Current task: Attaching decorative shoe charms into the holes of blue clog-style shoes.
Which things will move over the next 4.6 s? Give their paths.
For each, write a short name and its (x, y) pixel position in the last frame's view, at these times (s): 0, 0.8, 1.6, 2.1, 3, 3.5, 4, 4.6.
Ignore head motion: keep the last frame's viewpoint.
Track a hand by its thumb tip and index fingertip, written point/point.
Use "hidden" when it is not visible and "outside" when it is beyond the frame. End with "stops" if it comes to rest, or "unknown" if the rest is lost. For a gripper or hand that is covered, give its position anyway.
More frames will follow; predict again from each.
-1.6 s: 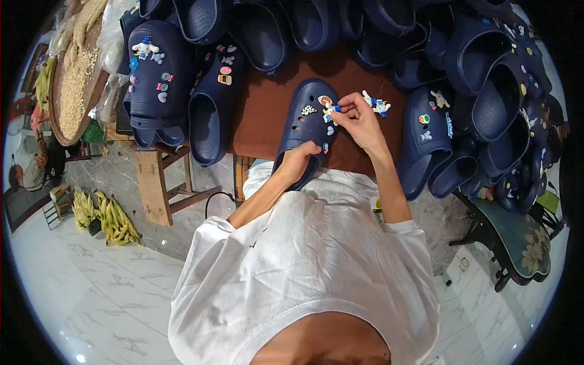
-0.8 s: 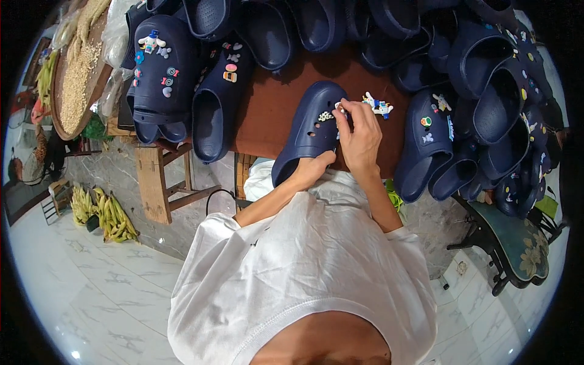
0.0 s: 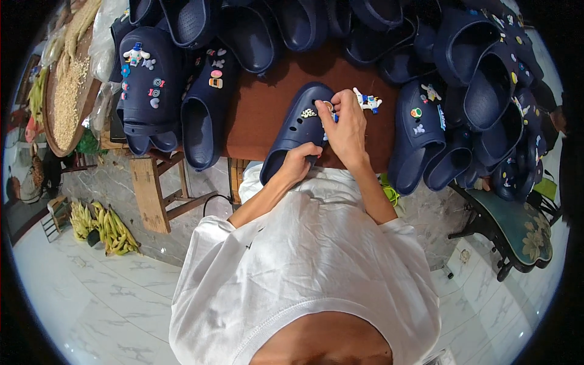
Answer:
white and blue puppy charm: (332, 113) (332, 126) stops
brown football charm: hidden (338, 101) (330, 107) (329, 111) (321, 103) (318, 96) (335, 114) (335, 114)
left hand: (314, 150)/(317, 147) (318, 143)/(319, 136) (326, 145)/(326, 144) (329, 150)/(327, 135) (319, 141)/(321, 133) (298, 125)/(305, 119) (287, 124)/(293, 118) (284, 122)/(296, 117)
right hand: (319, 104)/(335, 102) (349, 97)/(347, 99) (335, 111)/(336, 102) (336, 110)/(336, 103) (321, 102)/(326, 82) (323, 89)/(327, 76) (376, 111)/(374, 105) (351, 129)/(357, 118)

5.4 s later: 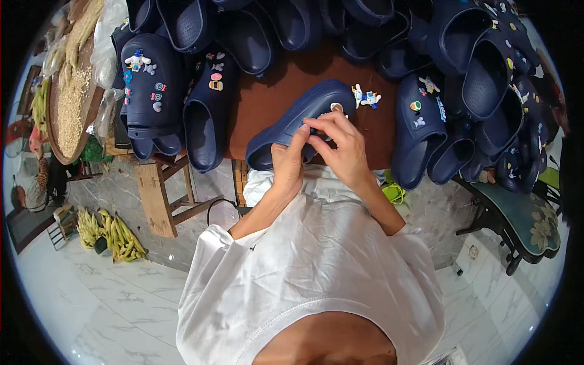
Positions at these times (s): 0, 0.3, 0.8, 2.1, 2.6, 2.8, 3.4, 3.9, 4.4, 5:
blue flower charm: (316, 118) (296, 119) (293, 118) (284, 109) stops
left hand: (304, 126)/(308, 124) (289, 120)/(294, 120) (291, 114)/(299, 119) (281, 113)/(291, 106) (291, 120)/(300, 111) (294, 115)/(304, 108) (297, 110)/(304, 102) (300, 109)/(304, 101) (285, 141)/(282, 129) (253, 140)/(251, 131)
right hand: (312, 139)/(309, 121) (323, 145)/(320, 136) (347, 127)/(353, 111) (315, 135)/(319, 127) (328, 109)/(334, 92) (329, 108)/(333, 92) (315, 108)/(311, 93) (313, 109)/(309, 92) (332, 119)/(343, 101) (322, 130)/(332, 111)

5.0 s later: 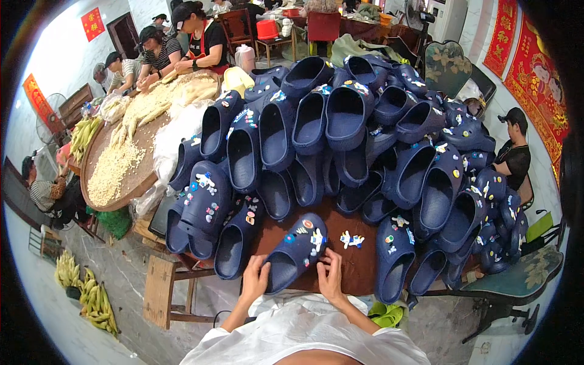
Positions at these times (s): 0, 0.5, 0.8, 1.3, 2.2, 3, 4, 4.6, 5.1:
navy clog with football charm: (296, 252) (239, 153) (241, 85) (256, 74) (293, 76) (293, 76) hidden hidden hidden
navy clog with round yellow charm: (441, 192) (441, 192) (441, 192) (441, 192) (441, 192) (440, 187) (322, 252) (296, 256) (299, 250)
left hand: (268, 264)/(267, 258) (208, 170)/(201, 165) (220, 94)/(219, 93) (242, 74)/(240, 77) (349, 175)/(361, 164) (424, 221)/(423, 226) (271, 286)/(280, 271) (263, 294)/(258, 283) (302, 271)/(299, 259)
right hand: (319, 263)/(327, 250) (332, 260)/(333, 251) (327, 261)/(328, 254) (322, 263)/(322, 256) (323, 262)/(323, 255) (321, 262)/(324, 258) (329, 273)/(332, 262) (326, 262)/(331, 250) (341, 244)/(345, 236)

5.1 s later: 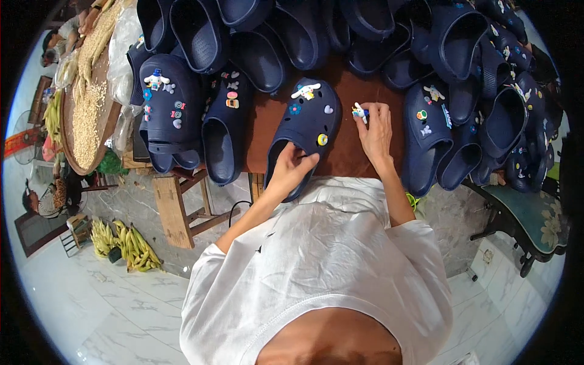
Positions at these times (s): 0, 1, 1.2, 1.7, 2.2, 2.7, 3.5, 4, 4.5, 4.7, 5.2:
white and blue puppy charm: (359, 111) (327, 128) stops
white puppy charm with blue hat: (379, 111) (379, 111) (379, 111) (379, 111) (379, 111) (379, 111) (379, 111) (377, 110) (370, 112) (358, 115) (353, 117)
left hand: (314, 157)/(307, 139) (316, 143)/(317, 138) (318, 144)/(315, 139) (311, 144)/(318, 143) (309, 146)/(317, 148) (309, 149)/(316, 150) (307, 147)/(314, 140) (308, 147)/(311, 137) (289, 143)/(303, 123) (287, 128)/(301, 116) (290, 139)/(300, 126)
right hand: (359, 116)/(364, 106) (331, 129)/(334, 123) (329, 130)/(334, 124) (323, 147)/(330, 138) (319, 145)/(329, 140) (320, 148)/(329, 141) (325, 151)/(330, 141) (375, 116)/(382, 105) (370, 116)/(373, 105) (360, 117)/(363, 108) (357, 120)/(362, 118)

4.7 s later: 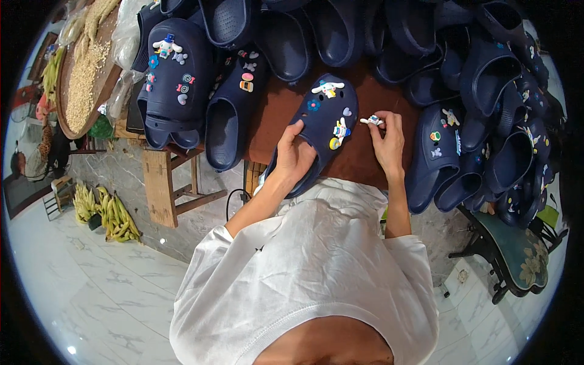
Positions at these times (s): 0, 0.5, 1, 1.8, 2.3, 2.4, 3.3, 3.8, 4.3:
navy clog with round yellow charm: (315, 132) (320, 131) (324, 132) (323, 124) (318, 122) (320, 125) stops
white puppy charm with blue hat: (372, 121) (367, 122) (368, 134) (387, 136) stops
left hand: (301, 123)/(316, 111) (301, 135)/(312, 122) (302, 131)/(312, 120) (301, 115)/(314, 109) (300, 114)/(307, 114) (301, 114)/(305, 117) (303, 116)/(314, 110) stops
right hand: (373, 124)/(378, 116) (369, 126)/(374, 125) (372, 138)/(377, 136) (382, 140)/(396, 132) (447, 122)/(451, 115) (463, 112)/(459, 105) (473, 31)/(460, 25) (475, 7)/(463, 8) (449, 49)/(445, 46)

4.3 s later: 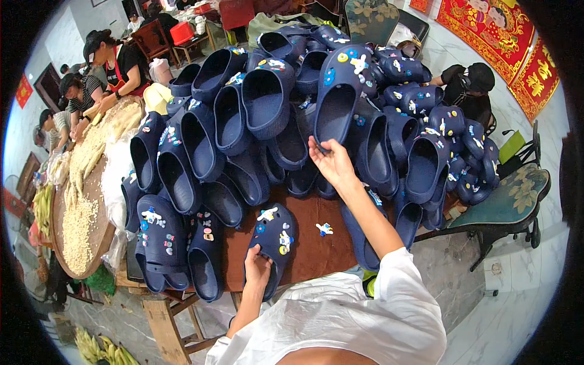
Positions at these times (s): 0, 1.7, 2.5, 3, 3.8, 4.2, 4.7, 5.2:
navy clog with round yellow charm: (272, 246) (271, 248) (270, 247) (268, 247) (269, 247) (268, 247) (268, 250) (256, 258)
navy clog with flower and puppy charms: (340, 96) (356, 91) (365, 132) stops
navy clog with flower and shell charms: hidden hidden (366, 72) (366, 72) (368, 68) (376, 71) (393, 128) (314, 239)
left hand: (256, 245)/(263, 239) (255, 247)/(263, 243) (252, 247)/(262, 240) (249, 248)/(259, 240) (251, 248)/(260, 240) (252, 246)/(260, 238) (261, 247)/(265, 243) (246, 259)/(251, 256)
right hand: (323, 143)/(320, 142) (353, 119)/(342, 123) (311, 86)/(309, 94) (376, 86)/(376, 89) (368, 78)/(366, 81) (383, 76)/(382, 85) (421, 171)/(412, 162) (357, 270)/(347, 256)

